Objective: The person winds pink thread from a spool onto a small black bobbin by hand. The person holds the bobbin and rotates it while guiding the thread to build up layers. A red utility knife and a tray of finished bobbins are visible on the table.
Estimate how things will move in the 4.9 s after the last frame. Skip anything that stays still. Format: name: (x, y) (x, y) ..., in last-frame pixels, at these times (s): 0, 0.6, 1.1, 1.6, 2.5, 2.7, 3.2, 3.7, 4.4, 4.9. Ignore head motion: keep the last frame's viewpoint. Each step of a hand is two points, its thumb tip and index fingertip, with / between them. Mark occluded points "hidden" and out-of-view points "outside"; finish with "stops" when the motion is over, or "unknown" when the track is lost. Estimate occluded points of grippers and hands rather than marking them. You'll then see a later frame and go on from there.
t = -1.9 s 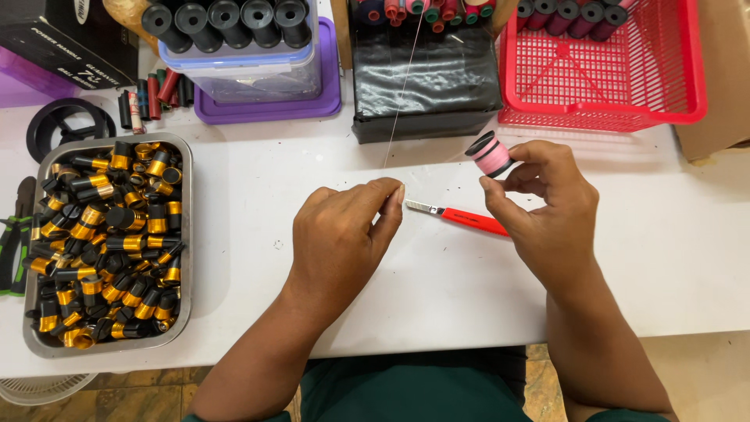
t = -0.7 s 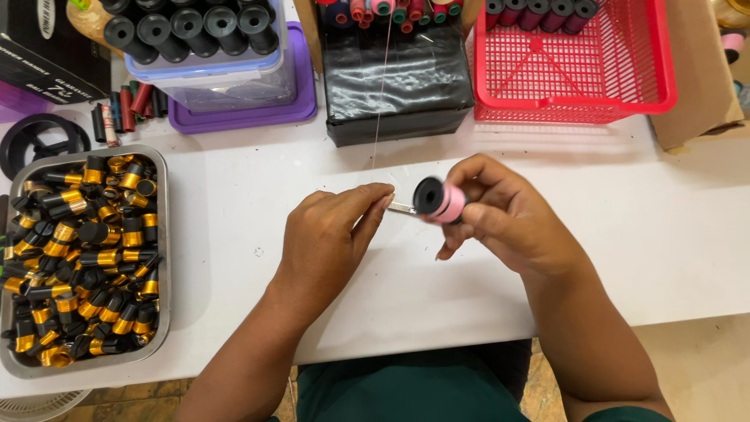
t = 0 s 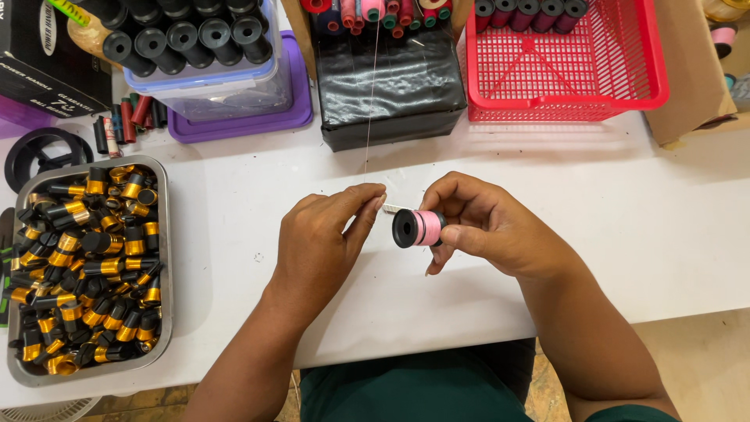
black bobbin wound with pink thread: (418, 229) (418, 229) (406, 258) (423, 176) (436, 178) (423, 226) (418, 236) (462, 149) (492, 131) (506, 131)
strand of pink thread: (383, 191) (383, 191) (347, 171) (353, 180) (377, 184) (375, 177) (305, 149) (308, 171) (335, 176) (354, 178)
left hand: (373, 199)/(382, 192) (374, 199)/(383, 192) (345, 178)/(355, 155) (348, 190)/(351, 184) (371, 193)/(375, 182) (368, 190)/(375, 164) (307, 162)/(293, 124) (301, 183)/(308, 167) (328, 185)/(333, 173) (342, 187)/(352, 187)
right hand: (445, 237)/(422, 215) (446, 238)/(422, 216) (428, 264)/(410, 239) (426, 195)/(435, 173) (451, 201)/(454, 173) (444, 232)/(427, 207) (428, 257)/(417, 232) (476, 170)/(477, 148) (489, 155)/(514, 131) (521, 151)/(530, 135)

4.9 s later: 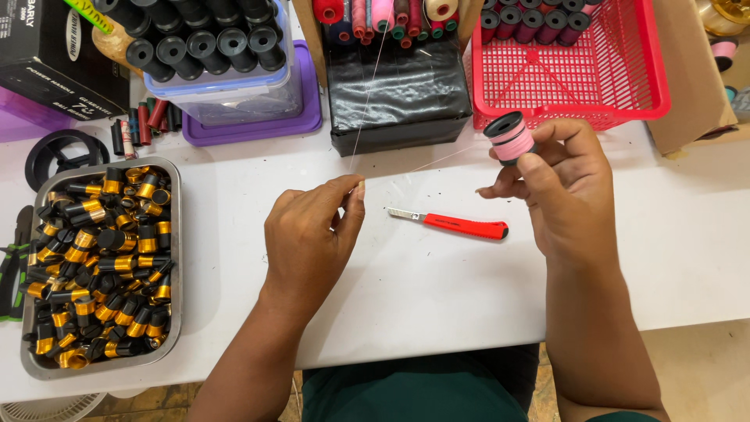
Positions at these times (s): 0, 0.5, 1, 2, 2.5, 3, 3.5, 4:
black bobbin wound with pink thread: (510, 138) (499, 182) (419, 266) (456, 164) (460, 159) (449, 183) (403, 282) (413, 236)
strand of pink thread: (362, 182) (374, 186) (357, 181) (383, 198) (382, 194) (387, 194) (372, 160) (278, 149)
left hand: (351, 190)/(361, 190) (367, 195)/(372, 197) (351, 188)/(360, 180) (377, 208)/(382, 199) (375, 205)/(379, 196) (377, 204)/(385, 192) (361, 174)/(375, 155) (264, 163)/(279, 134)
right hand: (525, 157)/(534, 142) (522, 190)/(501, 177) (436, 280)/(425, 258) (462, 187)/(478, 165) (466, 184)/(484, 161) (469, 200)/(466, 175) (424, 288)/(407, 265) (427, 259)/(422, 240)

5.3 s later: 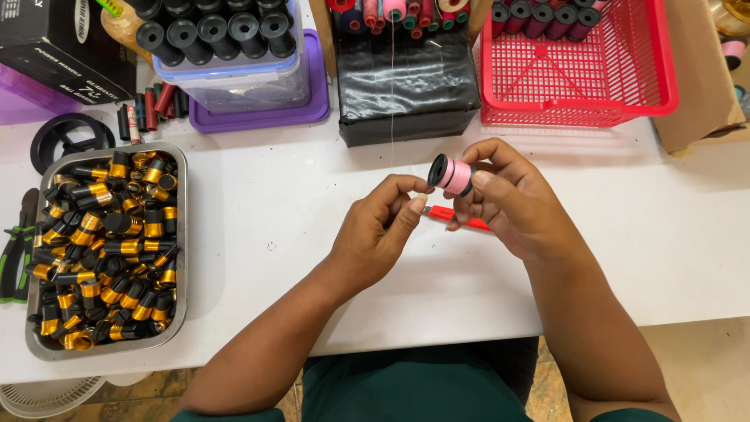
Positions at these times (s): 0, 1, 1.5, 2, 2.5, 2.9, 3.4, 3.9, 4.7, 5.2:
black bobbin wound with pink thread: (451, 176) (429, 182) (429, 181) (441, 179) (437, 178) (437, 176) (432, 179) stops
strand of pink thread: (424, 195) (401, 172) (398, 174) (403, 177) (402, 176) (405, 177) (400, 171) stops
left hand: (416, 201)/(429, 193) (416, 189)/(428, 179) (416, 188)/(428, 184) (419, 196)/(432, 190) (419, 194)/(432, 191) (412, 192)/(425, 188) (414, 190)/(421, 175) (410, 188)/(419, 174) (413, 189)/(418, 170) (414, 187)/(422, 175)
right hand: (477, 177)/(461, 163) (430, 199)/(426, 165) (432, 199)/(428, 172) (438, 191)/(438, 165) (438, 195)/(434, 164) (447, 180)/(438, 159) (431, 193)/(432, 167) (428, 195)/(427, 159) (427, 194)/(434, 160) (432, 190)/(429, 163)

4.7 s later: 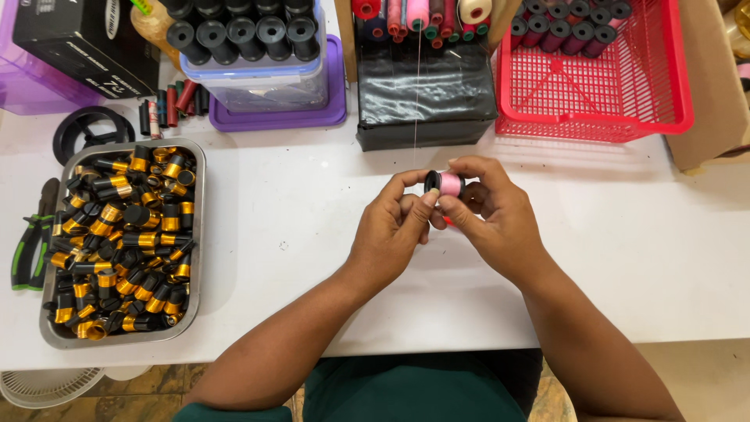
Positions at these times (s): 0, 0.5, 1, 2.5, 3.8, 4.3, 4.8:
black bobbin wound with pink thread: (444, 185) (446, 185) (444, 186) (449, 179) (459, 173) stops
left hand: (431, 195)/(435, 177) (431, 193)/(439, 182) (425, 188)/(437, 182) (431, 201)/(438, 173) (440, 209)/(448, 178) stops
right hand: (444, 200)/(451, 167) (449, 197)/(447, 170) (441, 198)/(443, 168) (465, 171)/(453, 159) (450, 191)/(455, 157) (452, 192)/(448, 158) (459, 184)/(453, 160)

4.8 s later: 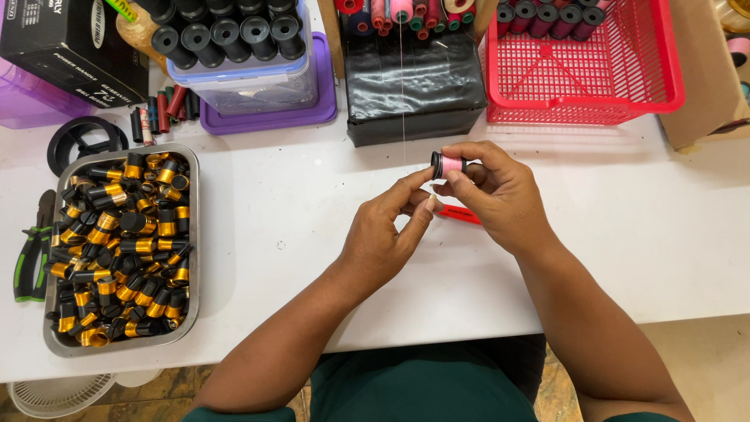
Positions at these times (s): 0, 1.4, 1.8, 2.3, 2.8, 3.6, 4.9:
black bobbin wound with pink thread: (449, 166) (446, 173) (422, 282) (477, 149) (519, 118) (538, 108) (477, 149)
strand of pink thread: (410, 177) (405, 178) (364, 143) (357, 163) (392, 188) (395, 189) (389, 173)
left hand: (430, 203)/(435, 168) (419, 193)/(424, 158) (368, 150)/(375, 130) (359, 166)/(357, 161) (387, 194)/(388, 188) (390, 194)/(393, 192) (385, 186)/(392, 174)
right hand: (448, 175)/(441, 151) (458, 175)/(446, 152) (431, 285)/(423, 273) (475, 166)/(489, 145) (511, 136)/(542, 115) (531, 126)/(564, 108) (474, 165)/(492, 148)

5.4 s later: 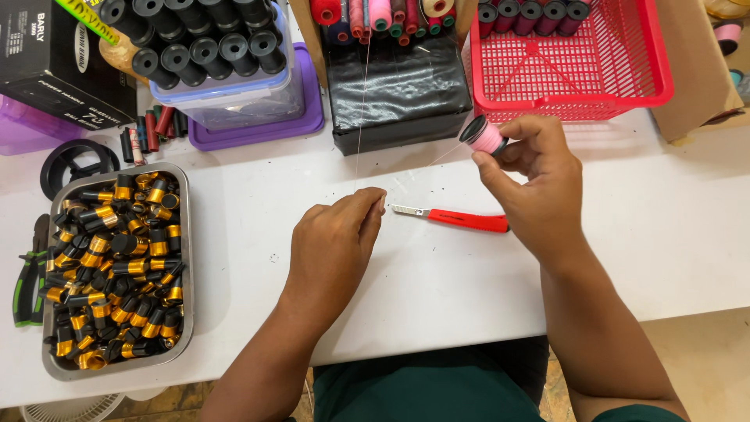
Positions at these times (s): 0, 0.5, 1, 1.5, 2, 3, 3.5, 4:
black bobbin wound with pink thread: (484, 137) (466, 173) (430, 256) (482, 145) (497, 135) (449, 262) (490, 150) (517, 133)
strand of pink thread: (384, 196) (386, 184) (351, 100) (353, 196) (372, 218) (382, 99) (378, 207) (379, 212)
left hand: (376, 207)/(382, 197) (381, 189)/(387, 183) (348, 103)/(359, 102) (349, 211)/(356, 197) (365, 234)/(370, 220) (375, 105)/(382, 103) (365, 232)/(376, 206) (370, 230)/(377, 212)
right hand: (480, 156)/(506, 134) (490, 169)/(474, 160) (438, 259)/(432, 243) (477, 163)/(499, 143) (490, 155)/(518, 134) (455, 272)/(449, 247) (484, 172)/(505, 154) (516, 151)/(540, 129)

